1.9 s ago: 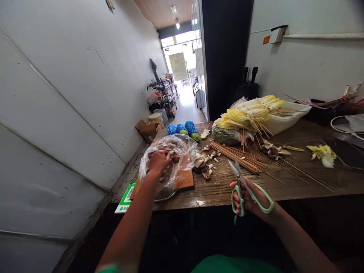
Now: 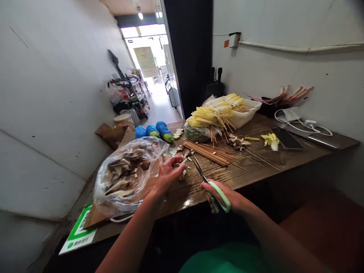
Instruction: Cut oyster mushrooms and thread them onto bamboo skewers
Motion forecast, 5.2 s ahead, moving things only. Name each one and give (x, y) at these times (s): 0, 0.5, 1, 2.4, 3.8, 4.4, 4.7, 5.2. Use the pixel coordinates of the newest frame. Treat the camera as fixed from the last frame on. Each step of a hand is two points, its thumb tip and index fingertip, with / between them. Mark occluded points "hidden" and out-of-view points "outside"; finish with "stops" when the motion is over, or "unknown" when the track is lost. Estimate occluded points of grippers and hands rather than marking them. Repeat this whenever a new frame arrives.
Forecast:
green-handled scissors: (210, 188) (209, 190) (209, 187) (212, 183) (213, 188) (215, 179) stops
clear plastic bag of mushrooms: (129, 174) (129, 174) (129, 174) (129, 174) (129, 174) (129, 174) (130, 176) (137, 163)
small oyster mushroom: hidden hidden hidden (144, 164) (189, 159) hidden hidden hidden
left hand: (186, 165)/(183, 160) (188, 165)/(188, 161) (188, 163)/(187, 161) (148, 166)/(149, 165) (193, 166)/(191, 157) (153, 160)/(155, 156) (111, 164)/(105, 172) (102, 127)/(109, 136)
right hand: (203, 184)/(203, 191) (199, 187)/(206, 197) (201, 181)/(202, 190) (209, 175)/(203, 183) (204, 185)/(209, 195) (216, 172)/(206, 183) stops

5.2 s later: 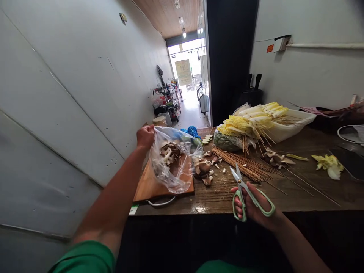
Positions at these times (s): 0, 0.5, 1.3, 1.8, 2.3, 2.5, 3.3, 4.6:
green-handled scissors: (245, 191) (248, 189) (245, 191) (255, 203) (249, 202) (246, 201) (251, 200) (246, 203)
clear plastic bag of mushrooms: (172, 158) (170, 161) (166, 161) stops
oyster mushroom: hidden (208, 185) (213, 187) (228, 180) (226, 176) (222, 175) (210, 177) hidden
left hand: (153, 126)/(156, 133) (156, 140)/(154, 136) (213, 191)/(219, 189) (231, 175)/(235, 178) (232, 181)/(231, 179) (229, 179)/(228, 180) (211, 184)/(214, 177) (182, 156)/(184, 158)
right hand: (246, 183)/(234, 192) (247, 182)/(235, 189) (246, 183)/(235, 192) (245, 200)/(245, 203) (237, 197)/(243, 205) (235, 197)/(240, 204) (248, 193)/(241, 197) (238, 198)/(235, 201)

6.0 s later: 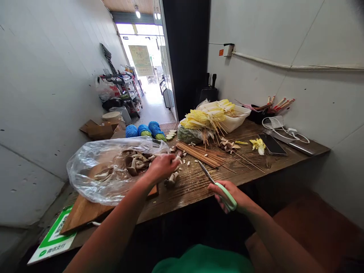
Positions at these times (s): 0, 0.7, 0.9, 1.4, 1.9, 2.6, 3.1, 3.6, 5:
green-handled scissors: (218, 190) (210, 192) (211, 193) (208, 196) (205, 199) (210, 192) (212, 192) (211, 194) (210, 197)
oyster mushroom: hidden hidden hidden (115, 174) (171, 175) (178, 169) (177, 174) hidden hidden
left hand: (180, 161)/(176, 168) (134, 169)/(126, 172) (130, 169)/(118, 176) (116, 177)/(115, 179) (169, 175)/(170, 172) (182, 172)/(181, 170) (173, 175)/(173, 174) (147, 163)/(145, 161) (194, 171)/(187, 167)
right hand: (209, 187)/(212, 193) (203, 188)/(205, 195) (203, 190)/(205, 198) (200, 195)/(201, 199) (197, 199)/(198, 205) (203, 189)/(202, 196) (205, 187)/(203, 192) (204, 190)/(204, 198) (204, 190)/(203, 201)

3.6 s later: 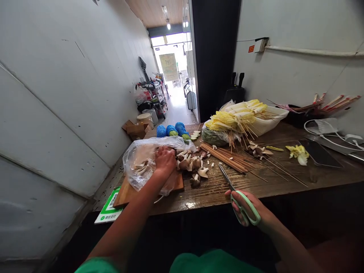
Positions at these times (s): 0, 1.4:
left hand: (175, 158)/(174, 156) (221, 171)/(214, 166)

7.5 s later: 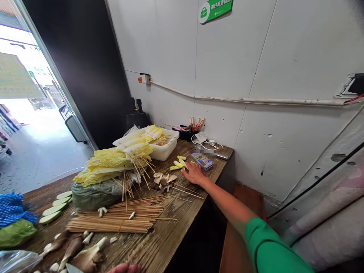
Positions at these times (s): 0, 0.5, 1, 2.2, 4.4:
right hand: (183, 170)/(187, 164) (186, 168)/(188, 165) (180, 176)/(179, 169) outside outside

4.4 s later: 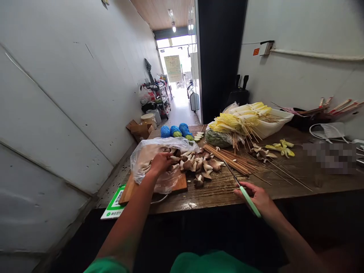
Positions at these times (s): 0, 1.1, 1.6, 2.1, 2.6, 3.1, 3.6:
green-handled scissors: (243, 191) (233, 191) (240, 192) (240, 192) (228, 188) (231, 190) (242, 184)
oyster mushroom: (175, 159) (211, 163) (201, 156) hidden hidden hidden hidden
left hand: (173, 160)/(174, 157) (214, 167)/(213, 164) (200, 158)/(202, 154) (171, 158)/(171, 158) (205, 165)/(205, 159) (214, 165)/(212, 162) (206, 159)/(210, 154)
right hand: (234, 192)/(235, 186) (229, 193)/(229, 181) (233, 189)/(234, 184) (233, 191)/(234, 185) (223, 195)/(224, 180) (227, 193)/(227, 179) (232, 185)/(232, 180)

